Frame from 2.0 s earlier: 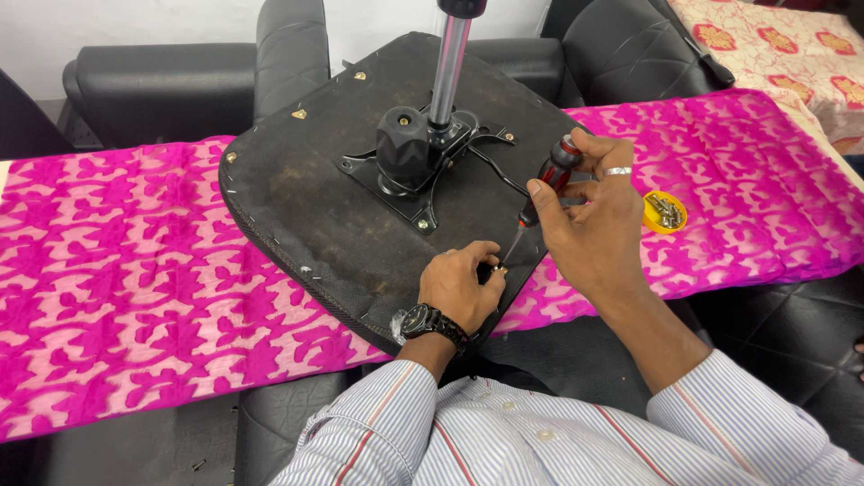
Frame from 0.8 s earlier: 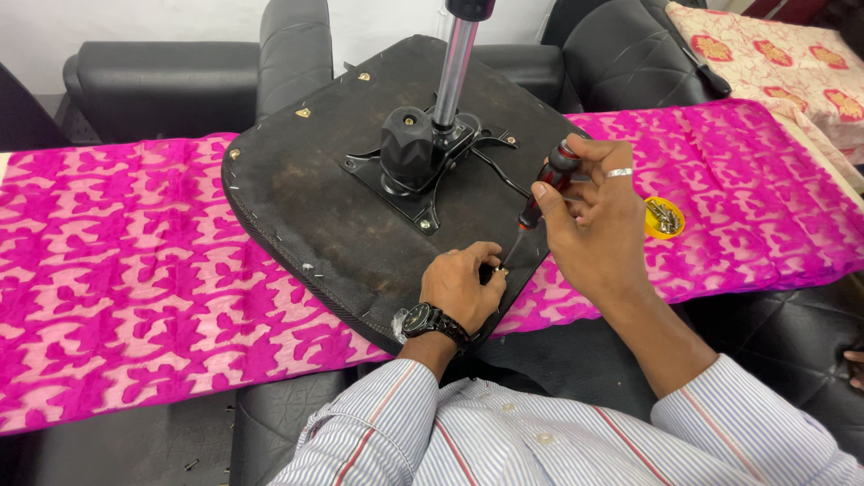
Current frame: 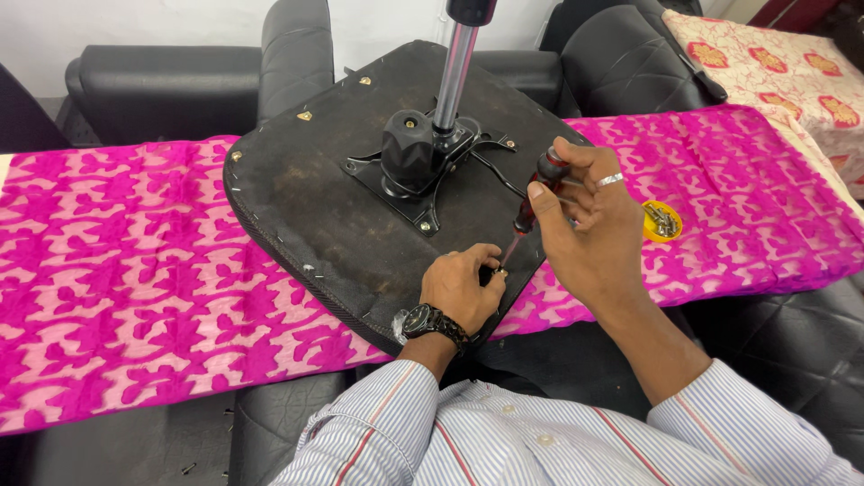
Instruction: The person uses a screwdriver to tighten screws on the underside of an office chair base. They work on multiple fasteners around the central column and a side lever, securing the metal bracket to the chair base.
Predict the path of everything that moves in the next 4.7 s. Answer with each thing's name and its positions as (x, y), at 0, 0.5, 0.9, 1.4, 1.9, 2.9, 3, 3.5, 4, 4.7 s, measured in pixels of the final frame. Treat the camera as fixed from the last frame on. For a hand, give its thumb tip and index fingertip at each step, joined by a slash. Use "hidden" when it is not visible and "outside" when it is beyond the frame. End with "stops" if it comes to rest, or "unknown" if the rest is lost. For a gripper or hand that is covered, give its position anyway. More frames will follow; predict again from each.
right hand: (533, 188)/(556, 147) (527, 188)/(557, 156) (527, 189)/(556, 150) (527, 188)/(548, 143) (541, 190)/(575, 150) (538, 186)/(573, 151) (538, 179)/(569, 139) (529, 190)/(556, 145) (534, 189)/(563, 147) (546, 189)/(578, 146)

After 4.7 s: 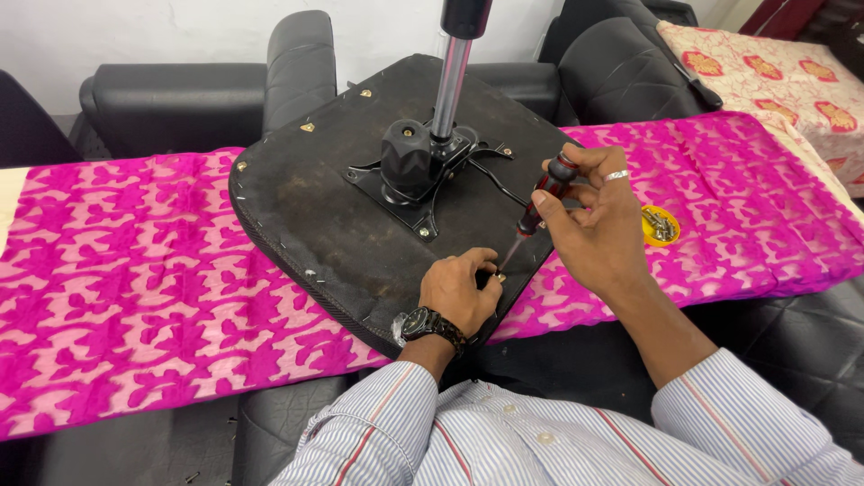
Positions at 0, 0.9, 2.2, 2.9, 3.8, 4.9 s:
right hand: (538, 194)/(567, 153) (526, 203)/(545, 157) (536, 196)/(553, 156) (529, 214)/(539, 170) (525, 213)/(552, 177) (534, 220)/(566, 176)

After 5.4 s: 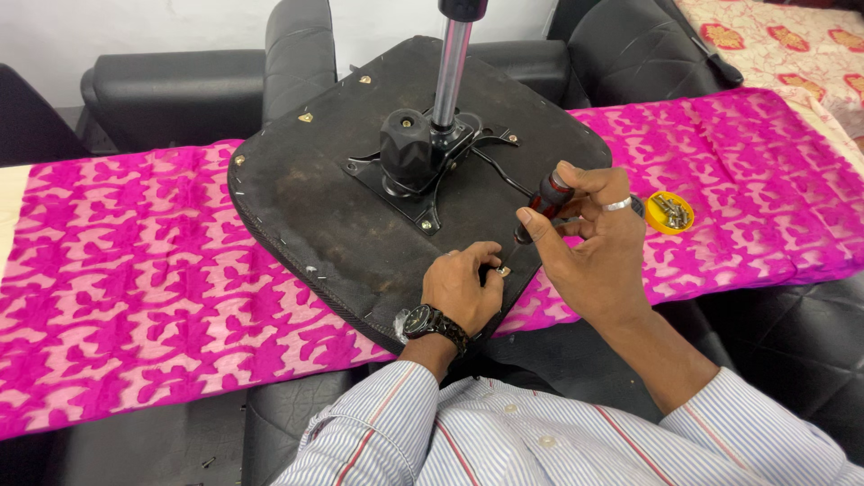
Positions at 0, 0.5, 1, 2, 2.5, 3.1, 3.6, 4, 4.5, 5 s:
red and black screwdriver: (532, 219) (525, 210) (724, 212) (711, 241) (700, 248) (712, 248) (691, 208) (683, 201) (698, 197) (682, 208)
right hand: (526, 215)/(563, 175) (515, 203)/(551, 159) (715, 130)/(754, 114) (676, 213)/(697, 217) (678, 216)/(689, 215) (686, 216)/(700, 210) (664, 224)/(695, 225) (663, 225)/(691, 222) (672, 220)/(696, 225) (665, 232)/(688, 231)

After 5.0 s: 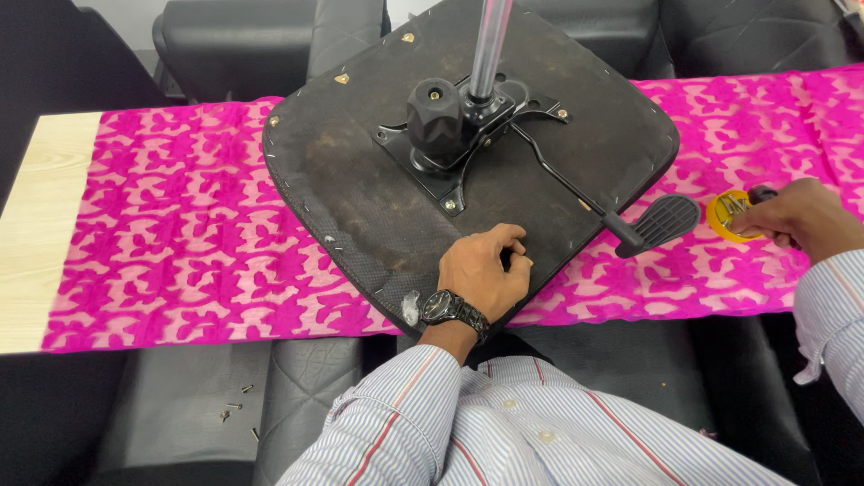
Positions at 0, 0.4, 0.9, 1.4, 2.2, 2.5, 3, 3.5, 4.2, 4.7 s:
red and black screwdriver: (765, 203) (787, 238) (746, 209) (734, 222) (620, 293) (600, 288) (667, 185) (705, 122) (731, 98) (763, 89)
small metal screw: hidden (751, 185) (756, 138) (669, 174) (558, 226) (530, 238) (566, 235) (597, 206) (616, 184) (615, 175)
left hand: (517, 258)/(521, 237) (516, 258)/(519, 236) (520, 258)/(521, 238) (514, 269)/(520, 237) (560, 237)/(554, 230) (538, 244)/(525, 239) (573, 242)/(565, 227) (601, 220)/(596, 201) (617, 192)/(623, 172) (602, 173)/(615, 169)
right hand: (737, 229)/(767, 230) (760, 179)/(750, 184) (763, 143)/(768, 152) (699, 165)/(692, 167) (575, 238)/(564, 231) (583, 238)/(567, 201) (689, 130)/(720, 109) (734, 74)/(821, 20) (736, 61)/(850, 6) (776, 51)/outside

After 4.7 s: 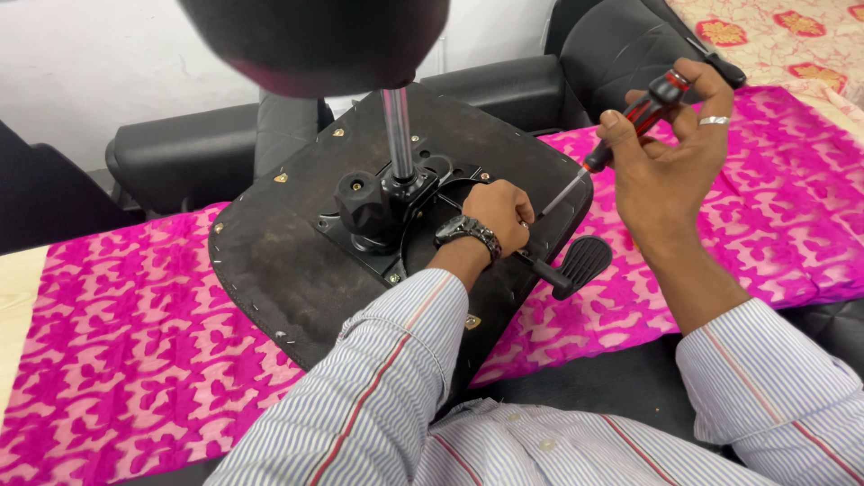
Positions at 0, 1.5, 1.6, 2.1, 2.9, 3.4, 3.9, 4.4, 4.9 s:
red and black screwdriver: (610, 147) (632, 187) (631, 186) (606, 178) (573, 176) (561, 176) (546, 184) (532, 188) (536, 190)
small metal screw: (529, 225) hidden hidden hidden hidden hidden (523, 248) (510, 259) (512, 259)
left hand: (517, 226)/(528, 220) (529, 258)/(538, 247) (535, 260)/(539, 244) (531, 259)/(537, 235) (534, 259)/(537, 240) (536, 256)/(533, 235) (486, 272)/(482, 268) (530, 302)/(519, 251) (528, 304)/(522, 250)
right hand: (610, 118)/(677, 75) (634, 160)/(686, 120) (631, 159)/(682, 120) (603, 154)/(662, 107) (563, 165)/(603, 109) (554, 167)/(582, 110) (532, 172)/(564, 117) (531, 177)/(550, 120) (535, 177)/(555, 120)

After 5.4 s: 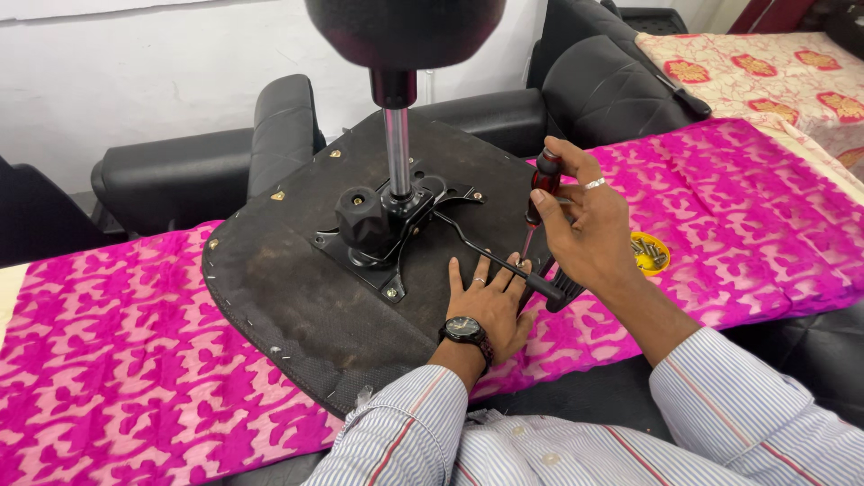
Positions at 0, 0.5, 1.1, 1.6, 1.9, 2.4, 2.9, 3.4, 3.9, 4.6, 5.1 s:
red and black screwdriver: (537, 203) (557, 197) (551, 202) (558, 196) (554, 202) (556, 203) (554, 204) (553, 201) (549, 204) (552, 201) (557, 203)
right hand: (535, 195)/(551, 141) (559, 189)/(587, 137) (544, 204)/(578, 143) (563, 191)/(589, 141) (555, 197)/(581, 149) (557, 196)/(580, 149) (555, 196)/(581, 153) (558, 186)/(575, 149) (551, 189)/(569, 146) (555, 189)/(580, 142) (560, 193)/(594, 142)

